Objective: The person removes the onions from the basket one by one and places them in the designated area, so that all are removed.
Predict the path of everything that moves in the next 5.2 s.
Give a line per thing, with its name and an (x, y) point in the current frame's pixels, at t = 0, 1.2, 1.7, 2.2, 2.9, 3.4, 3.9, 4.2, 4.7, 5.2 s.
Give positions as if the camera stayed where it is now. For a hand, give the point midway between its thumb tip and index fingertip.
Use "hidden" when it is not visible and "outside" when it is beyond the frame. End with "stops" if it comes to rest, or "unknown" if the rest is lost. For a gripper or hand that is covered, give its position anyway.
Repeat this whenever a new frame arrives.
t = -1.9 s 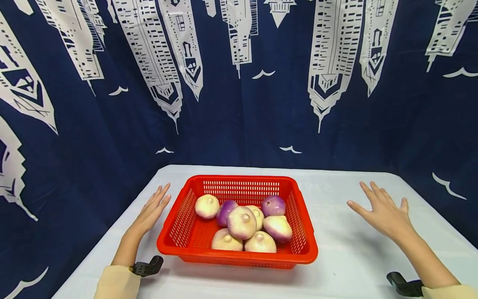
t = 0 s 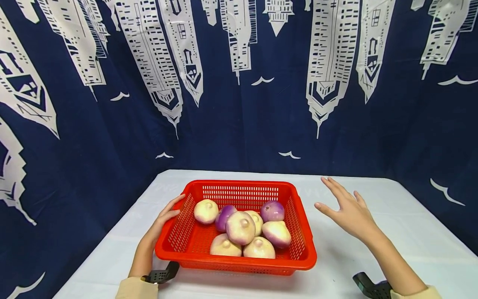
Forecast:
right hand: (324, 191) (310, 190) unknown

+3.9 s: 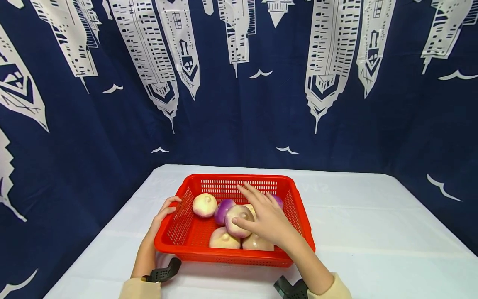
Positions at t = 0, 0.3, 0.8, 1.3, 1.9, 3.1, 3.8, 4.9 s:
cream onion with purple tinge: (239, 221) (239, 221) (239, 221) (240, 222) (238, 224) (238, 215) (271, 196) (314, 185)
right hand: (239, 203) (235, 202) (234, 211) (235, 219) (237, 225) (239, 215) (270, 193) (319, 181)

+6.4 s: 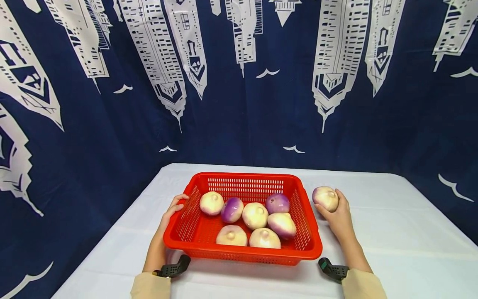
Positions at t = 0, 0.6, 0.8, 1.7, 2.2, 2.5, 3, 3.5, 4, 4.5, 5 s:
right hand: (333, 197) (332, 202) (335, 203) (335, 200) (340, 198) (347, 193) (352, 184) (336, 176) (320, 173) (304, 180) (288, 196)

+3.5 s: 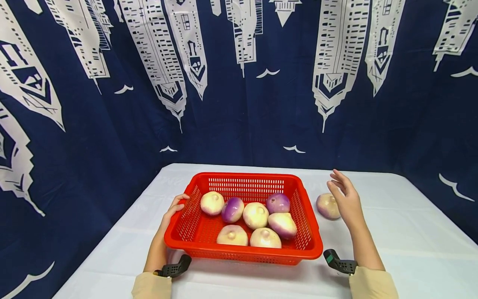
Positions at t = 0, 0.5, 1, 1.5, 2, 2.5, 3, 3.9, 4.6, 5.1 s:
purple and cream onion: (282, 225) (282, 225) (282, 225) (282, 225) (282, 225) (282, 225) (281, 224) (281, 223) (280, 221) (278, 214)
right hand: (337, 175) (320, 172) (305, 180) (288, 196) (279, 210) (279, 216) (282, 223) (284, 223) (279, 219) (277, 212)

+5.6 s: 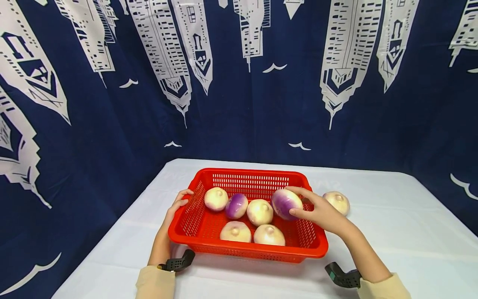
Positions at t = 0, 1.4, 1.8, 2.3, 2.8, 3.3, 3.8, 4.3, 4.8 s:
purple and cream onion: (288, 204) (363, 194) (364, 200) (364, 206) (365, 207) (369, 210) stops
right hand: (293, 200) (376, 190) (379, 196) (381, 200) (385, 203) (392, 203) (400, 197) (378, 182) (350, 180)

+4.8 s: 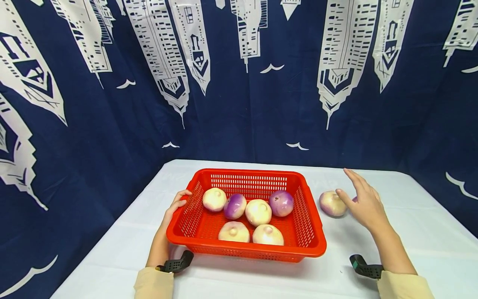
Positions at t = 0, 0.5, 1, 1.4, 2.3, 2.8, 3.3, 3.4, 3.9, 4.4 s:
right hand: (347, 179) (323, 186) (306, 196) (297, 203) (280, 214) (269, 222) (269, 227) (268, 227) (263, 233) (266, 234)

